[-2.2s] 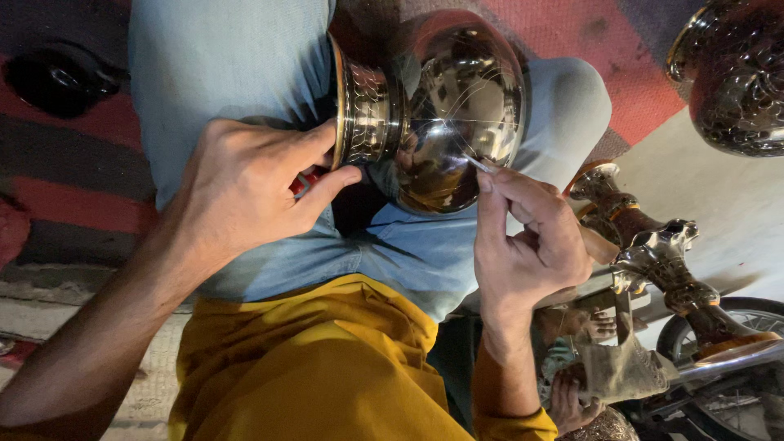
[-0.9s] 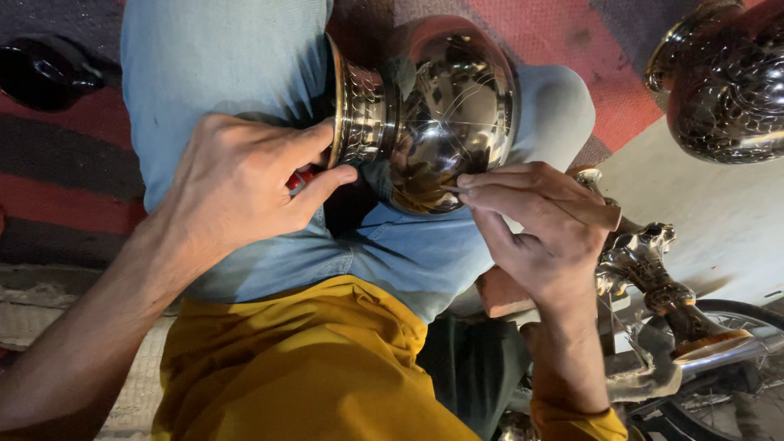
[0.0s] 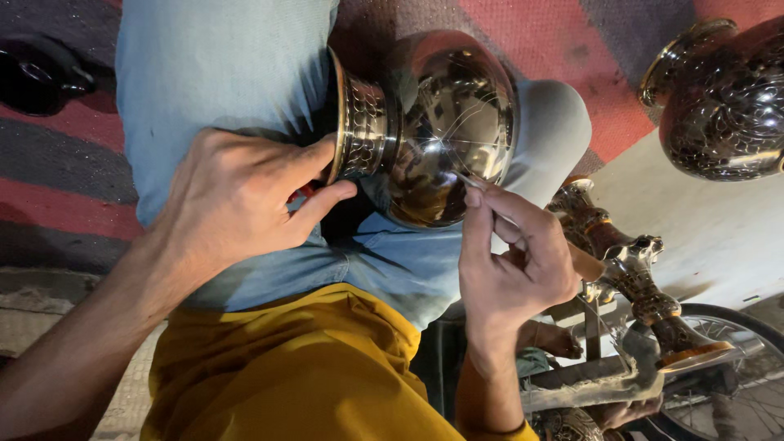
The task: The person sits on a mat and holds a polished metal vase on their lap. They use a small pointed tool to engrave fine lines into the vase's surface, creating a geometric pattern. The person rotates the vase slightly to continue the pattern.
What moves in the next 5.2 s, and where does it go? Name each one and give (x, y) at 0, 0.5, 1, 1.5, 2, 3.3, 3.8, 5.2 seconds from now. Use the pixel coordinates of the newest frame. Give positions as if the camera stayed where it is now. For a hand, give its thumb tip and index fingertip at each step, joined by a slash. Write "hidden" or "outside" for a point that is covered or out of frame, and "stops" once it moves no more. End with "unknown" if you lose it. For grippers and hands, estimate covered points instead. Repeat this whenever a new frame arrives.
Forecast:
right hand: (477, 193)/(498, 193) (480, 191)/(496, 196) (476, 192)/(484, 195) (470, 203)/(478, 205) (470, 203)/(472, 205) (476, 181)/(490, 180) (468, 184)/(478, 178) (455, 205)/(455, 204)

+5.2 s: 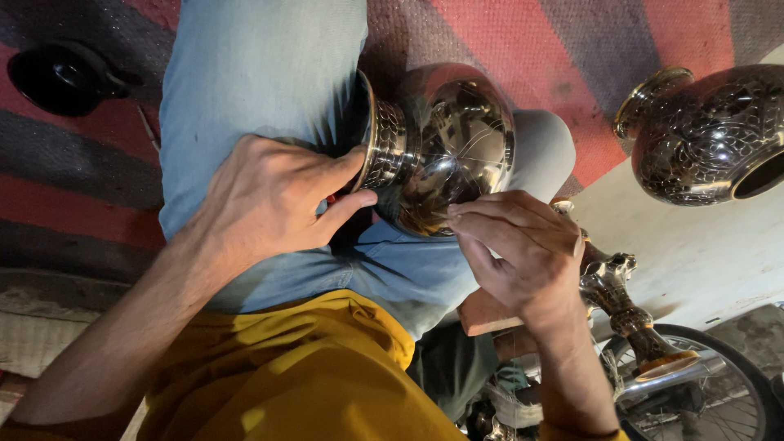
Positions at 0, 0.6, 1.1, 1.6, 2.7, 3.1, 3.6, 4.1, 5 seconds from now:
left hand: (366, 204)/(364, 156) (366, 205)/(368, 152) (368, 207)/(368, 157) (370, 209)/(370, 154) (374, 202)/(371, 155) (372, 200)/(368, 154) (370, 199)/(369, 152) (357, 185)/(348, 161) (352, 205)/(354, 135)
right hand: (459, 217)/(461, 215) (484, 200)/(489, 200) (471, 193)/(483, 186) (465, 190)/(471, 186) (461, 198)/(460, 195) (458, 207)/(454, 204) (450, 222)/(451, 220) (542, 145)/(556, 150) (483, 194)/(501, 194)

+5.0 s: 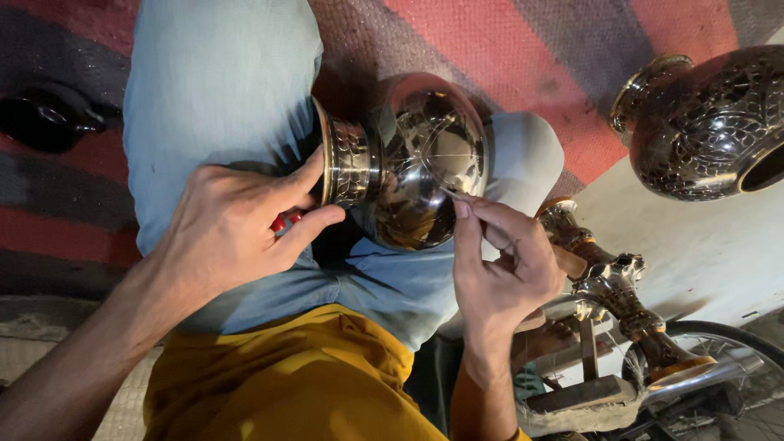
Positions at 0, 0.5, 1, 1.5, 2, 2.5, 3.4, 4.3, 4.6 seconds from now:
right hand: (465, 203)/(483, 202) (464, 206)/(481, 210) (452, 213)/(466, 211) (457, 220)/(463, 220) (458, 201)/(472, 196) (464, 200)/(476, 196) (458, 209)/(464, 206) (458, 218)/(459, 217) (468, 202)/(477, 200)

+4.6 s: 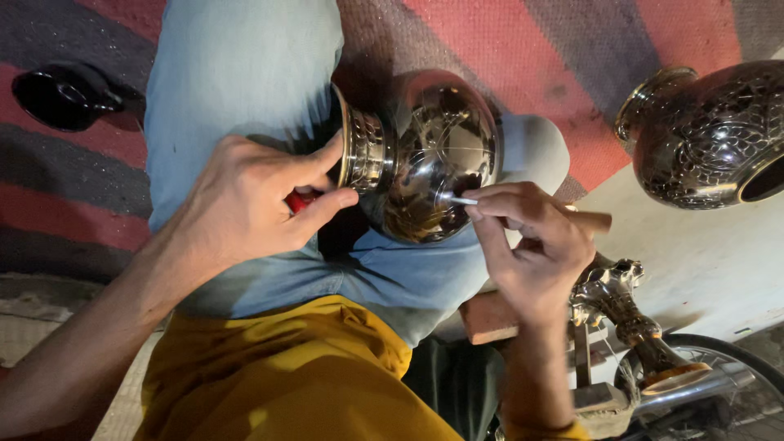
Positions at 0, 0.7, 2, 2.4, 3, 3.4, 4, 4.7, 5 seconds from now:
left hand: (347, 200)/(351, 140) (354, 204)/(355, 145) (353, 206)/(357, 144) (354, 207)/(356, 145) (353, 205)/(355, 148) (354, 212)/(357, 143) (353, 226)/(359, 151) (353, 222)/(360, 151) (355, 220)/(360, 154)
right hand: (475, 199)/(484, 196) (476, 187)/(487, 183) (456, 200)/(462, 200) (457, 206)/(457, 206) (451, 224)/(456, 219) (464, 197)/(472, 181) (466, 180)/(478, 176) (463, 189)/(471, 181) (459, 185)/(466, 176)

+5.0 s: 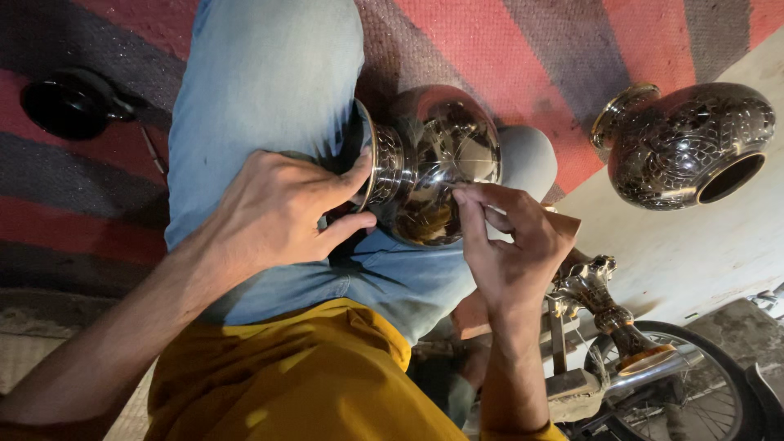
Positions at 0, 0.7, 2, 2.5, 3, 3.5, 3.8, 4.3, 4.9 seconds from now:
left hand: (364, 226)/(370, 163) (364, 225)/(370, 165) (344, 209)/(328, 210) (374, 177)/(362, 170) (352, 228)/(350, 176) (354, 230)/(356, 176) (353, 230)/(358, 177) (354, 229)/(355, 178) (356, 228)/(352, 182)
right hand: (464, 193)/(471, 185) (458, 215)/(455, 205) (454, 214)/(459, 210) (505, 205)/(519, 204) (479, 200)/(487, 196) (481, 199)/(492, 198) (477, 201)/(489, 203) (474, 214)/(483, 211) (484, 215)/(492, 206)

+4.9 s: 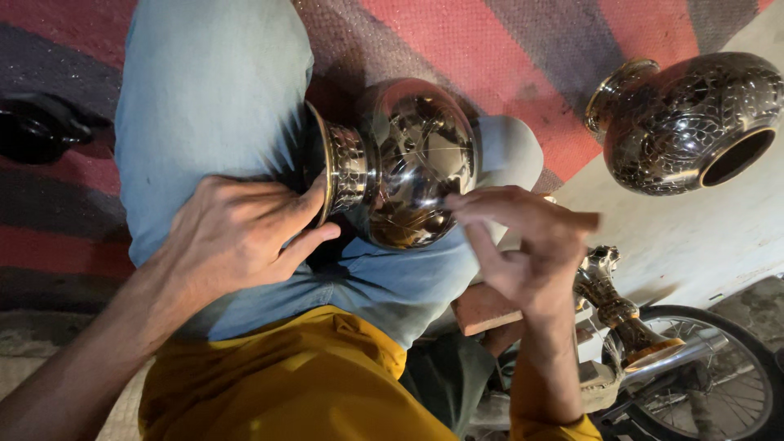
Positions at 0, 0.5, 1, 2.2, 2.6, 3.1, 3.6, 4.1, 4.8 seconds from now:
left hand: (332, 236)/(324, 189) (333, 235)/(329, 181) (333, 236)/(329, 186) (332, 229)/(326, 184) (332, 230)/(331, 175) stops
right hand: (462, 216)/(468, 206) (460, 197)/(472, 191) (457, 195)/(468, 191) (448, 213)/(451, 203) (451, 212)/(450, 206) (472, 192)/(478, 184) (465, 181)/(479, 181) (461, 189)/(472, 181) (453, 198)/(461, 190)

